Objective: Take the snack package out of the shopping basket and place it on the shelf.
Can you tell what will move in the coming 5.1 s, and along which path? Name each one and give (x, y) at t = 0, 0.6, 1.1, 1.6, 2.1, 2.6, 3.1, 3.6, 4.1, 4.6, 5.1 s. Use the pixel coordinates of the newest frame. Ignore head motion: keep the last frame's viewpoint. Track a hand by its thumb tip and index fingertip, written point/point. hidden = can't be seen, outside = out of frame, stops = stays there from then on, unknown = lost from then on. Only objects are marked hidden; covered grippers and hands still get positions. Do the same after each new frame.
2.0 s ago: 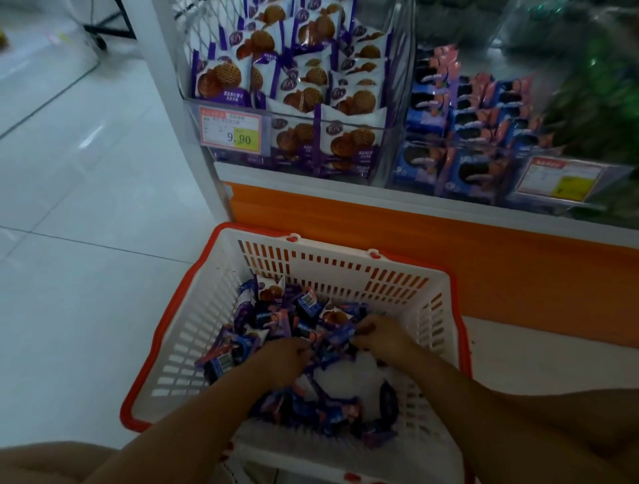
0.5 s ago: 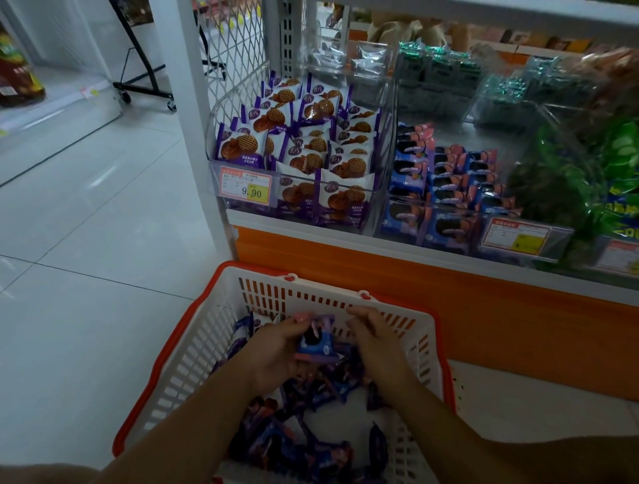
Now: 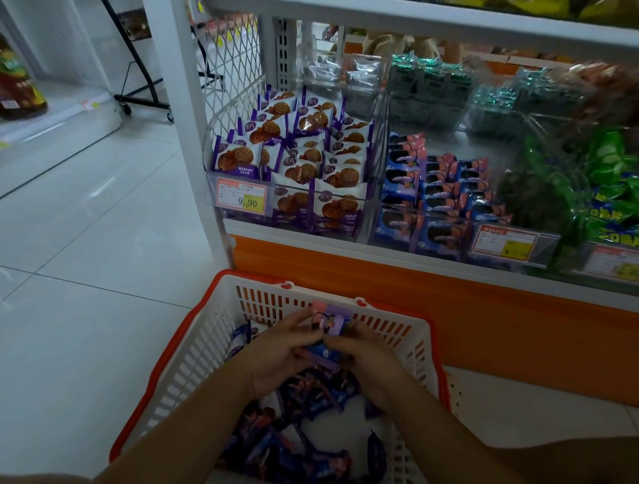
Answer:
blue and pink cookie packet: (326, 335) (369, 269) (411, 175) (408, 181) (403, 190) stops
purple and white biscuit packet: hidden hidden hidden hidden hidden hidden (327, 363) (324, 343) (315, 187) (314, 132) (314, 126)
left hand: (323, 330)/(328, 312) (363, 272)/(366, 231) (369, 222)/(383, 172) (353, 232)/(370, 187) (307, 432)/(321, 391) (294, 438)/(299, 403) (316, 360)/(320, 354) (324, 353)/(323, 339) (287, 181)/(282, 141) (257, 173)/(257, 132) (268, 224)/(269, 194)
right hand: (320, 338)/(323, 324) (381, 273)/(386, 275) (415, 185)/(421, 168) (412, 172)/(415, 149) (377, 443)/(371, 426) (361, 438)/(362, 435) (333, 362)/(334, 340) (333, 348)/(331, 334) (322, 174)/(322, 153) (315, 124)/(314, 112) (337, 137)/(327, 113)

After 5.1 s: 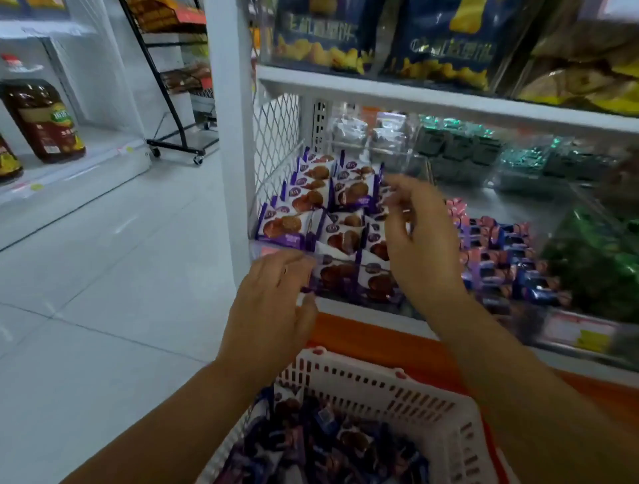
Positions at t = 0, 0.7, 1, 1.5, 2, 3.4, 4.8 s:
purple and white biscuit packet: (354, 437) (354, 437) (349, 447) (334, 440) (340, 415) (349, 212) hidden
left hand: (314, 306)/(317, 272) outside outside (322, 461)/(306, 441) (327, 414)/(336, 401) (307, 273)/(304, 220) outside/(291, 455)
right hand: (396, 222)/(386, 197) outside/(370, 440) outside/(354, 441) (345, 441)/(348, 446) (349, 415)/(351, 402) (360, 213)/(352, 199) (329, 452)/(331, 464)

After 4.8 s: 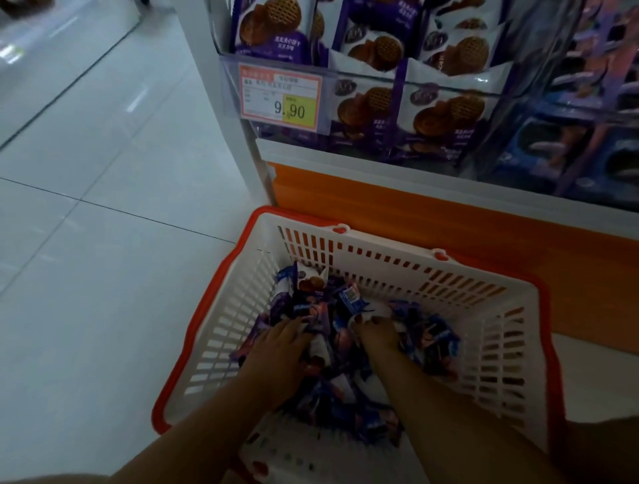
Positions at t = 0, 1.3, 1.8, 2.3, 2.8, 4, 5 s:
purple and white biscuit packet: (371, 317) (371, 311) (368, 295) outside (360, 30) (365, 37) (365, 37)
purple and white biscuit packet: hidden hidden hidden hidden hidden (333, 385) (360, 309)
left hand: (317, 357)/(316, 321) (367, 306)/(371, 288) (365, 290)/(369, 278) (325, 38)/outside (302, 88)/outside (305, 398)/(315, 367) (354, 315)/(363, 308)
right hand: (356, 319)/(357, 328) (385, 301)/(372, 289) (376, 291)/(384, 267) outside (367, 9)/outside (322, 391)/(338, 387) (376, 318)/(374, 300)

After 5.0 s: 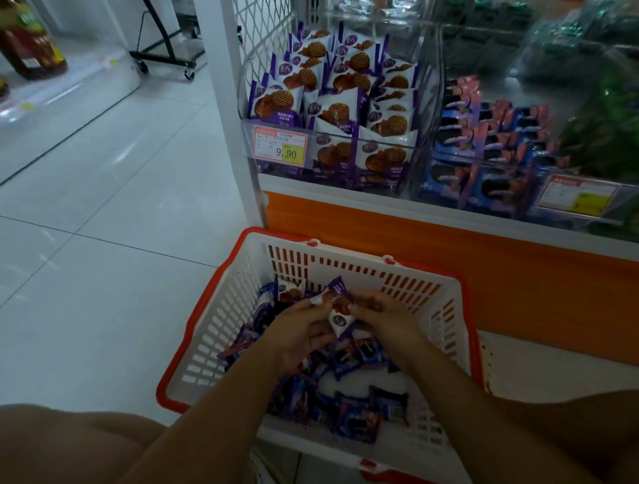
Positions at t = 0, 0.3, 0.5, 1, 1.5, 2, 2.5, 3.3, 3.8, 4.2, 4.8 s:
purple and white biscuit packet: (336, 305) (342, 302) (350, 288) (377, 204) (423, 12) (402, 62) (404, 52) stops
purple and white biscuit packet: hidden hidden hidden hidden hidden hidden hidden (299, 348) (317, 322) (341, 309) (363, 302)
left hand: (332, 304)/(338, 300) (339, 291)/(345, 288) (345, 273)/(341, 266) (367, 203)/(373, 187) (368, 74)/(376, 32) (364, 76)/(367, 59) (369, 106)/(379, 86) (290, 358)/(290, 346) (303, 310)/(307, 336) (342, 312)/(342, 301) (358, 295)/(364, 289)
right hand: (348, 307)/(347, 294) (344, 293)/(347, 272) (352, 272)/(354, 264) (390, 198)/(386, 161) (429, 2)/outside (405, 58)/(409, 45) (410, 88)/(395, 74) (290, 353)/(284, 351) (311, 327)/(313, 324) (364, 295)/(361, 289) (372, 298)/(375, 279)

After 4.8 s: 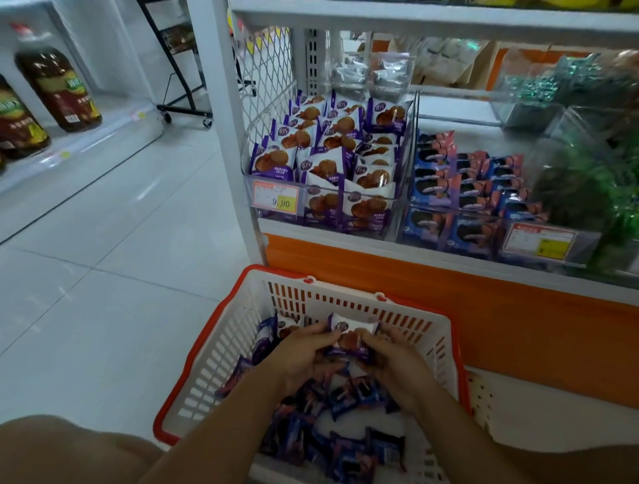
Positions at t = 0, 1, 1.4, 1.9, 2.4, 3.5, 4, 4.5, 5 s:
purple and white biscuit packet: (351, 337) (384, 119) (384, 125) stops
blue and pink cookie packet: hidden hidden hidden hidden hidden (358, 347) (369, 333) (504, 135) (486, 138)
left hand: (346, 330)/(353, 325) (341, 145)/(349, 118) (341, 142)/(352, 110) (296, 340)/(307, 330) (303, 415)/(315, 385) (357, 357)/(363, 342) (360, 333)/(368, 321) (423, 183)/(433, 143) (429, 161)/(435, 124)
right hand: (359, 333)/(363, 315) (388, 113)/(387, 100) (397, 93)/(393, 75) (345, 332)/(338, 323) (362, 405)/(356, 364) (362, 339)/(356, 335) (372, 325)/(371, 309) (513, 140)/(517, 124) (485, 139)/(502, 136)

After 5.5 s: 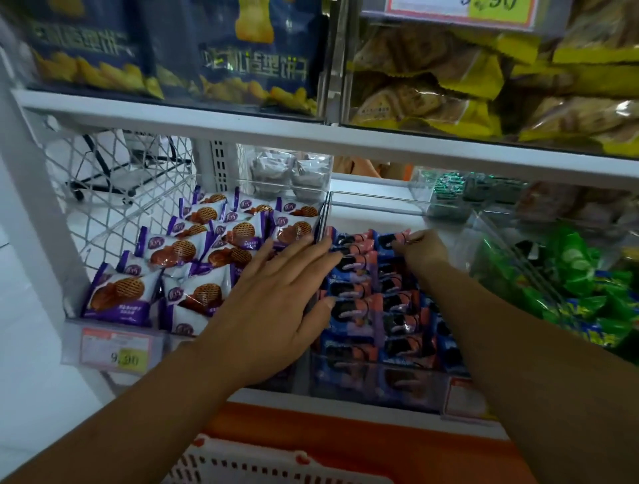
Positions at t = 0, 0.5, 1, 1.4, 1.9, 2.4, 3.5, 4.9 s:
blue and pink cookie packet: hidden hidden outside outside outside outside (411, 263) (395, 254)
left hand: (331, 296)/(340, 247) (321, 340)/(320, 278) outside outside outside outside (328, 296)/(328, 250) outside
right hand: (393, 243)/(406, 243) (415, 216)/(409, 217) outside outside outside outside (418, 277)/(434, 261) outside

